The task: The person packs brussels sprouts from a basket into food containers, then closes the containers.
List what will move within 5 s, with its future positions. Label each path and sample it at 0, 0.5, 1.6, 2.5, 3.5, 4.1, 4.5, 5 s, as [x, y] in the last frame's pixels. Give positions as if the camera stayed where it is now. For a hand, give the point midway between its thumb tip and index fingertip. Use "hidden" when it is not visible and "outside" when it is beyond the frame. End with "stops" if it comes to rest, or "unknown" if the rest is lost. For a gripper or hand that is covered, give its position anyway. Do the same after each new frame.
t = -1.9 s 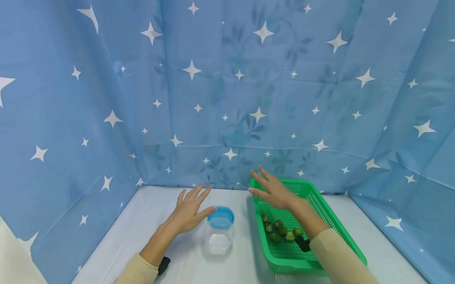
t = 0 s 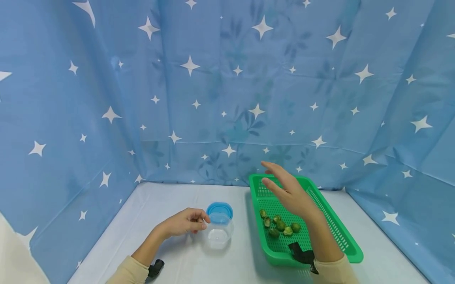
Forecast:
right hand: [266, 171] [260, 172] [265, 188] [266, 209] stops

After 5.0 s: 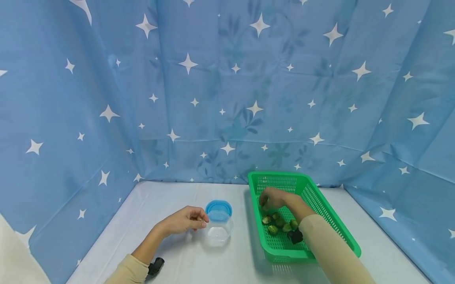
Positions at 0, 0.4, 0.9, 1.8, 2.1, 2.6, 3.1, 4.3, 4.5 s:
green brussels sprout: [265, 207] [261, 193] [255, 187] [239, 179] [236, 183] [229, 190] [222, 196] [216, 215] [215, 215]
right hand: [265, 209] [262, 192] [256, 186] [243, 182] [239, 187] [232, 193] [225, 200] [218, 218] [217, 220]

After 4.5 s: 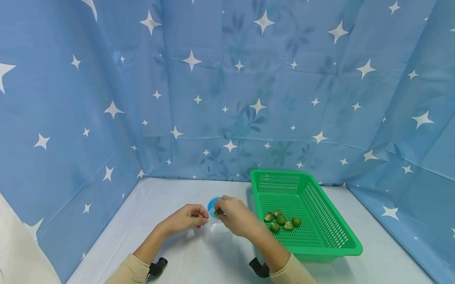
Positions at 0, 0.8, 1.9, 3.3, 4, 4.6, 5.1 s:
green brussels sprout: [218, 212] [212, 215] [213, 219] [214, 222] stops

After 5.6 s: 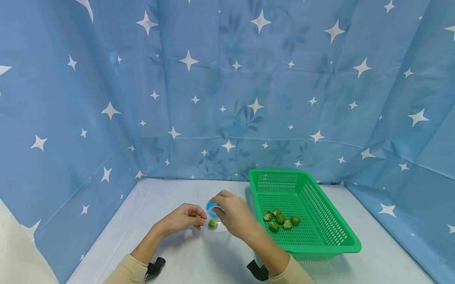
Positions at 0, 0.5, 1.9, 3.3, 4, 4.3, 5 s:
right hand: [215, 208] [237, 191] [271, 174] [259, 182] [265, 189] [266, 192] [266, 203]

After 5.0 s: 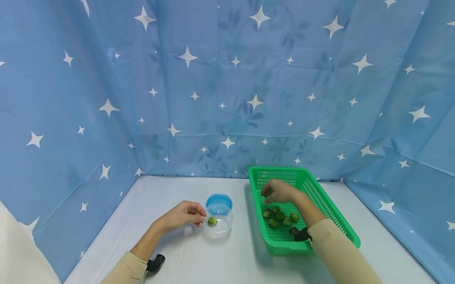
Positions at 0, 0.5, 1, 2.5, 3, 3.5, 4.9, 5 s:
pale green brussels sprout: [268, 214] [268, 214] [267, 213] [266, 214] [265, 206] [261, 187] [242, 159] [240, 159]
right hand: [265, 200] [266, 205] [266, 212] [268, 214] [267, 206] [265, 188] [248, 163] [245, 162]

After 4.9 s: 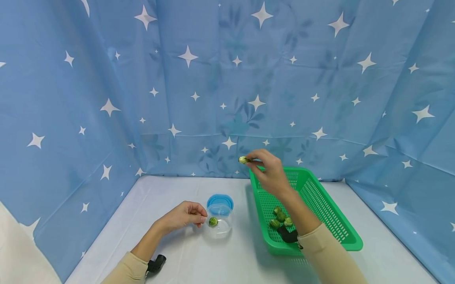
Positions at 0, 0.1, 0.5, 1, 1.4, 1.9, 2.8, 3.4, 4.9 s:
pale green brussels sprout: [243, 159] [241, 159] [234, 160] [226, 164] [221, 170] [219, 177] [215, 191] [214, 200] [215, 220]
right hand: [249, 163] [247, 162] [240, 163] [233, 167] [227, 174] [224, 181] [220, 195] [219, 203] [218, 222]

